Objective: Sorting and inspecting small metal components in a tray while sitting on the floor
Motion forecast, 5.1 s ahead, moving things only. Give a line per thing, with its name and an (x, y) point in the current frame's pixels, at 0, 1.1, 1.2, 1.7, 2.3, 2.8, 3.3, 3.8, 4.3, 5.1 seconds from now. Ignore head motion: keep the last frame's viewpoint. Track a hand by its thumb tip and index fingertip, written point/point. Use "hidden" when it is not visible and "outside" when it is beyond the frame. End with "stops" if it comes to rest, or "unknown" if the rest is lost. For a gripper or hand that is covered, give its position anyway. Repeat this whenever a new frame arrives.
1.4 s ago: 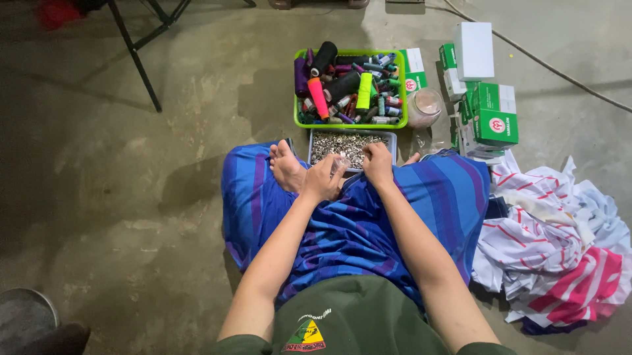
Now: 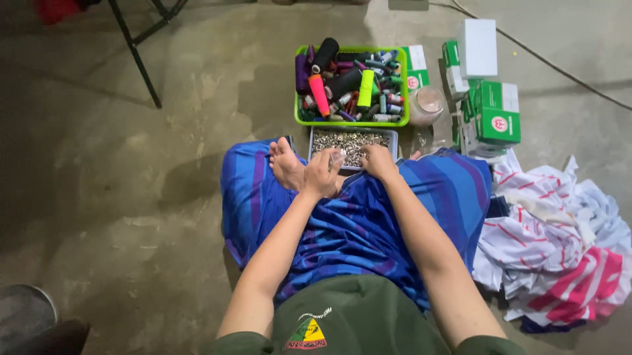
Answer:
right hand: (362, 159)/(362, 150) (366, 153)/(363, 150) (366, 153)/(363, 150) (366, 152)/(364, 148) (360, 154)/(362, 148) (347, 164)/(348, 158) (362, 149)/(363, 145) (357, 163)/(360, 161) (360, 160)/(361, 159) (360, 154)/(360, 149)

